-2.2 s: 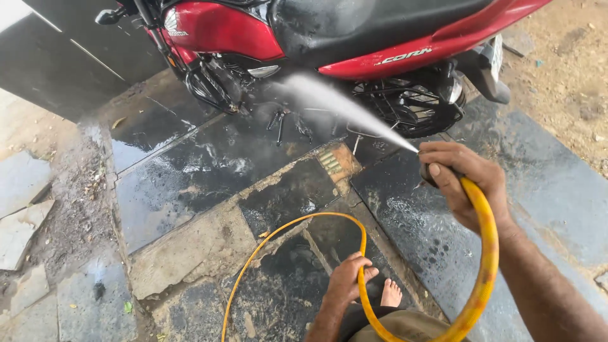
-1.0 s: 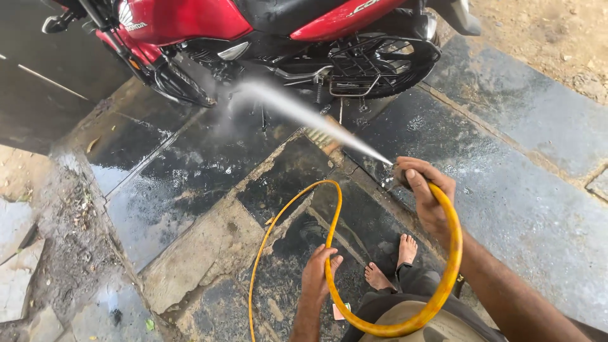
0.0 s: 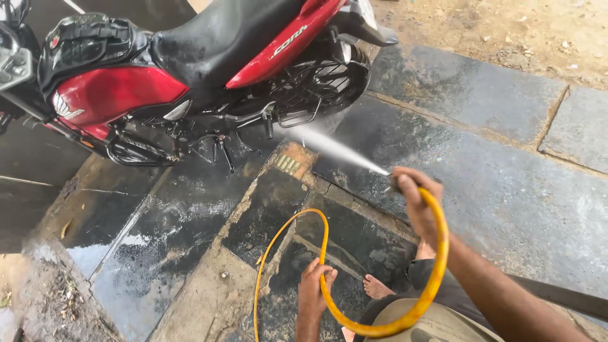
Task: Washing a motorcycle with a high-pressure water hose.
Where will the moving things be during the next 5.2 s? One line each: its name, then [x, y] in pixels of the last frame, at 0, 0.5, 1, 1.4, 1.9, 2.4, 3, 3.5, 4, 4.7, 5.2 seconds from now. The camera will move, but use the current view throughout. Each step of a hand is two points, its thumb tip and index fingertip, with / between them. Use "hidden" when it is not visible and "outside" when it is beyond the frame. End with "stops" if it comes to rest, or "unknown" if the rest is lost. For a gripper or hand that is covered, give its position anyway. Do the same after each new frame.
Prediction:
yellow water hose with nozzle: [427, 294] [598, 200] outside outside outside outside outside outside outside outside outside
left hand: [336, 270]/[330, 269] [402, 212]/[391, 219] [512, 165]/[488, 179] [564, 77]/[538, 98] outside outside outside outside outside outside outside
right hand: [405, 176]/[397, 172] [571, 25]/[553, 23] outside outside outside outside outside outside outside outside outside

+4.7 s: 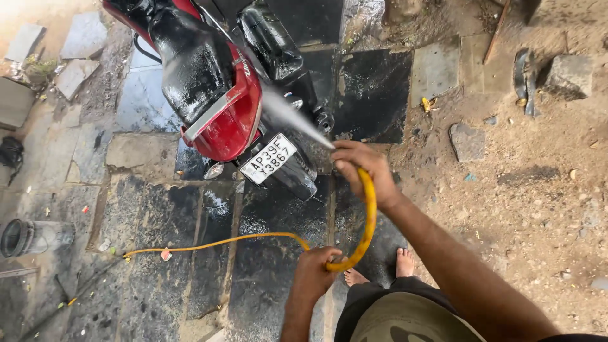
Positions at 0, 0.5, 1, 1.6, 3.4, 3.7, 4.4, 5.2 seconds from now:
yellow water hose with nozzle: [366, 237] [338, 285] [372, 341] outside [184, 41] [243, 69] outside outside
left hand: [338, 264]/[340, 253] [362, 318]/[359, 311] outside outside outside/[217, 1] unknown
right hand: [339, 160]/[335, 154] [284, 232]/[278, 224] [340, 288]/[337, 283] [356, 314]/[351, 307] unknown

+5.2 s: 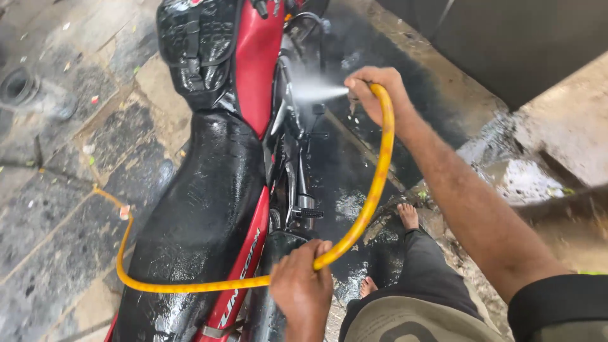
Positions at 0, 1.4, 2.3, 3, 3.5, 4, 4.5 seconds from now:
yellow water hose with nozzle: [372, 199] [376, 83] [361, 85] [410, 18] outside outside outside
left hand: [326, 245]/[319, 246] [365, 111]/[354, 99] [357, 121]/[348, 128] [378, 55]/[368, 60] [384, 26]/[374, 33] outside outside
right hand: [350, 86]/[347, 90] [338, 30]/[336, 36] [321, 39]/[320, 38] outside outside outside outside

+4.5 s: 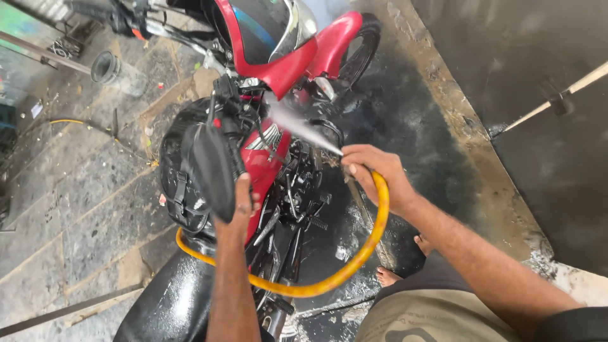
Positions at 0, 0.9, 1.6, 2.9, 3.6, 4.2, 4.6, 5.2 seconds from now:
yellow water hose with nozzle: [353, 266] [318, 268] [316, 301] outside [393, 327] [396, 292] [406, 277] [404, 260]
motorcycle handlebar: [217, 71] [252, 104] stops
left hand: [244, 174]/[247, 181] [194, 164]/[199, 163] [266, 310]/[249, 327] outside outside [316, 310]/[310, 322] [326, 289]/[316, 296] [327, 282]/[319, 290]
right hand: [352, 165]/[347, 160] [332, 153]/[328, 148] [253, 214]/[248, 211] [272, 283]/[267, 290] [324, 238]/[319, 238] [362, 202]/[356, 201] [388, 188]/[381, 188] [385, 162]/[381, 160]

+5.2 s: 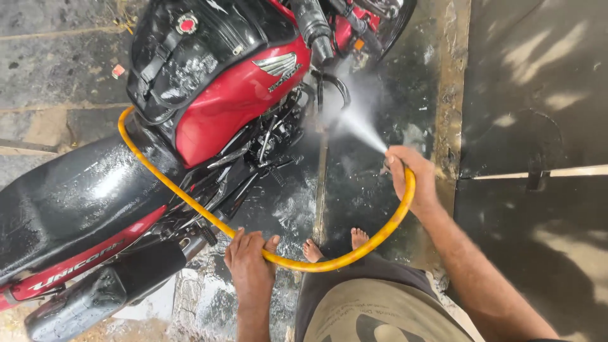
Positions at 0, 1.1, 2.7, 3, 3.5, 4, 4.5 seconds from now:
yellow water hose with nozzle: [361, 252] [315, 228] [233, 197] [263, 232] [333, 243] [339, 221] [347, 215]
left hand: [277, 238]/[265, 242] [248, 229]/[238, 237] [185, 222]/[169, 234] [201, 238]/[181, 250] [246, 236]/[223, 247] [262, 234]/[244, 240] [272, 234]/[257, 239]
right hand: [394, 156]/[391, 151] [317, 102]/[312, 95] unknown

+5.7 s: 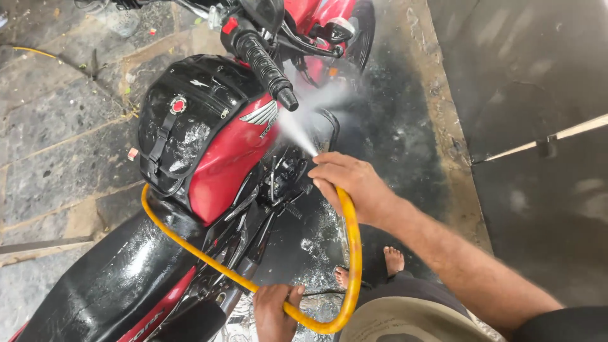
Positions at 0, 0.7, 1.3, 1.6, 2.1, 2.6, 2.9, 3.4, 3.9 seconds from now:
yellow water hose with nozzle: [354, 280] [399, 240] [381, 220] [393, 240] [370, 267] [383, 317] [380, 329] [374, 292] [388, 257]
left hand: [302, 288]/[290, 298] [313, 259]/[302, 271] [314, 253]/[301, 267] [315, 256]/[300, 272] [308, 285]/[295, 300] [311, 298]/[301, 306] [305, 308]/[296, 315] [300, 310]/[291, 318] [331, 268]/[316, 280]
right hand: [320, 182]/[316, 173] [390, 116]/[386, 113] [376, 99]/[369, 96] [370, 125]/[366, 124] [338, 166]/[333, 163] [314, 227]/[304, 221] [306, 247]/[297, 244] [343, 203]/[338, 200] [393, 177]/[385, 176]

